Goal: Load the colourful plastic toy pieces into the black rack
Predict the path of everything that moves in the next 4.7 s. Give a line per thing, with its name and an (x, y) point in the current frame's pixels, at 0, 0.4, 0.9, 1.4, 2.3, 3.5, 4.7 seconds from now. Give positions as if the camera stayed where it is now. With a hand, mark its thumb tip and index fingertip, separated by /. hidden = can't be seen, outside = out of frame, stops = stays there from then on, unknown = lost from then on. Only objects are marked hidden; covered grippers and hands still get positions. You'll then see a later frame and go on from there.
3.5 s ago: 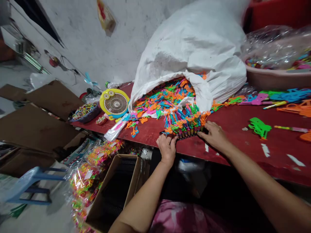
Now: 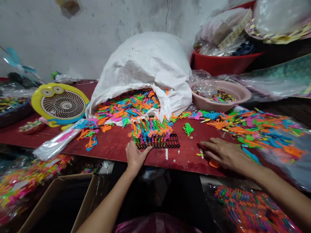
orange plastic toy gun: (213, 162) (194, 152) (192, 141) (196, 140) (175, 138) (172, 131) hidden
left hand: (150, 146)/(140, 142) (150, 146)/(140, 143) (151, 147)/(141, 144) (150, 148)/(141, 142) (150, 148)/(140, 140) (168, 138)/(168, 130) (179, 153)/(182, 150)
right hand: (208, 153)/(199, 147) (198, 151)/(195, 152) (192, 148)/(196, 149) (205, 149)/(202, 146) (169, 145)/(171, 149) (168, 143)/(168, 146) (191, 137)/(187, 136)

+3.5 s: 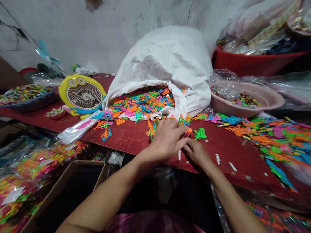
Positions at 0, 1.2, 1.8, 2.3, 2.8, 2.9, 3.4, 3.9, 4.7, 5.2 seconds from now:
black rack with colourful toys: (170, 133) (172, 137) (167, 136) (151, 141) (151, 139) (152, 140) (163, 134) (165, 135) (171, 133) (169, 131)
blue plastic toy gun: hidden hidden hidden (205, 139) (204, 142) (203, 143) (177, 140) (188, 143) (182, 137) (177, 141)
left hand: (188, 138)/(188, 130) (197, 155)/(200, 152) (186, 160)/(186, 152) (157, 155)/(153, 160) (149, 150)/(142, 140) (150, 149)/(144, 138) (157, 143)/(158, 136) (152, 139)/(151, 130) (163, 139)/(164, 136) (163, 136)/(165, 129)
right hand: (183, 143)/(182, 146) (208, 141)/(203, 139) (214, 132)/(214, 134) (217, 144)/(215, 146) unknown

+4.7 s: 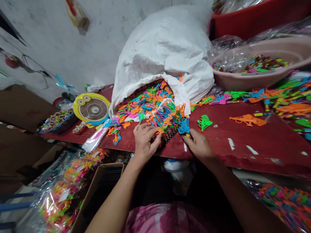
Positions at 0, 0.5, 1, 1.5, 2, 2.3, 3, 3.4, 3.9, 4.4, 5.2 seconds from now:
black rack with colourful toys: (168, 126) (166, 125) (165, 125) (161, 125) (162, 123) (160, 123) (158, 125) (154, 124) (163, 121) (164, 120) (166, 120)
blue plastic toy gun: (184, 127) (178, 133) (198, 118) (178, 127) (156, 137) (154, 135) (157, 133) (152, 134) hidden hidden (145, 138)
left hand: (161, 134)/(161, 130) (161, 130)/(161, 124) (162, 129)/(165, 123) (161, 131)/(164, 122) (160, 129)/(162, 122) (159, 128)/(162, 121) (158, 128)/(162, 122) (155, 126)/(158, 122) (154, 133)/(154, 133) (157, 130)/(156, 132) (155, 136)/(153, 137)
right hand: (184, 136)/(188, 140) (182, 140)/(182, 143) (198, 126)/(202, 126) unknown

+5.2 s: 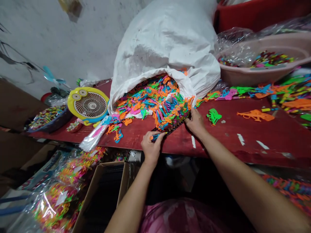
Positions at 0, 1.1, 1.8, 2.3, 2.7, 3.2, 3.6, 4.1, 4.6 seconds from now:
blue plastic toy gun: (156, 136) (160, 131) (166, 129) (158, 129) (160, 124) (176, 138) (176, 138) (171, 135) (151, 137)
left hand: (163, 133)/(160, 135) (165, 132)/(157, 129) (163, 131)/(161, 126) (162, 131)/(154, 122) (159, 128)/(153, 129) (162, 134)/(160, 128) (165, 138)/(169, 131) (164, 138)/(165, 136) (158, 134)/(156, 130)

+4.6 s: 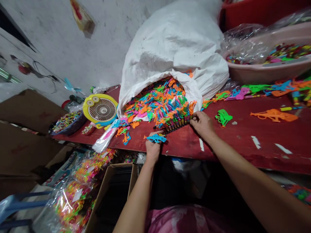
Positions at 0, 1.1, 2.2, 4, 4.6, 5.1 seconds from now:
black rack with colourful toys: (175, 118) (180, 125) hidden (209, 122) (219, 120) (225, 122)
blue plastic toy gun: (156, 138) (150, 133) (178, 140) (182, 116) (187, 113) (245, 80)
left hand: (164, 136)/(162, 132) (156, 139)/(158, 131) (192, 155)/(189, 143) (194, 119)/(191, 119) (199, 116)/(197, 114) (236, 94)/(236, 91)
right hand: (192, 120)/(192, 119) (197, 136)/(202, 139) unknown

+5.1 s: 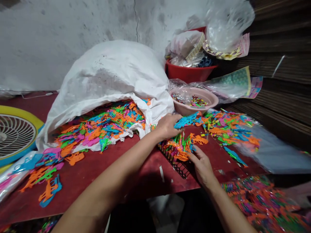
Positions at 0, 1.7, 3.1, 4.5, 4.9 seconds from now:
black rack with colourful toys: (177, 150) (179, 152) (179, 152) (173, 157) (170, 157)
blue plastic toy gun: (187, 120) (187, 131) (185, 132) (181, 136) (180, 137)
left hand: (182, 128)/(182, 125) (183, 135)/(184, 133) (179, 135)/(187, 133) (180, 144)/(183, 138) (179, 144)/(182, 139)
right hand: (186, 152)/(185, 144) (193, 137)/(191, 139) (186, 153)/(183, 143) (178, 160)/(176, 148) (174, 158)/(174, 149)

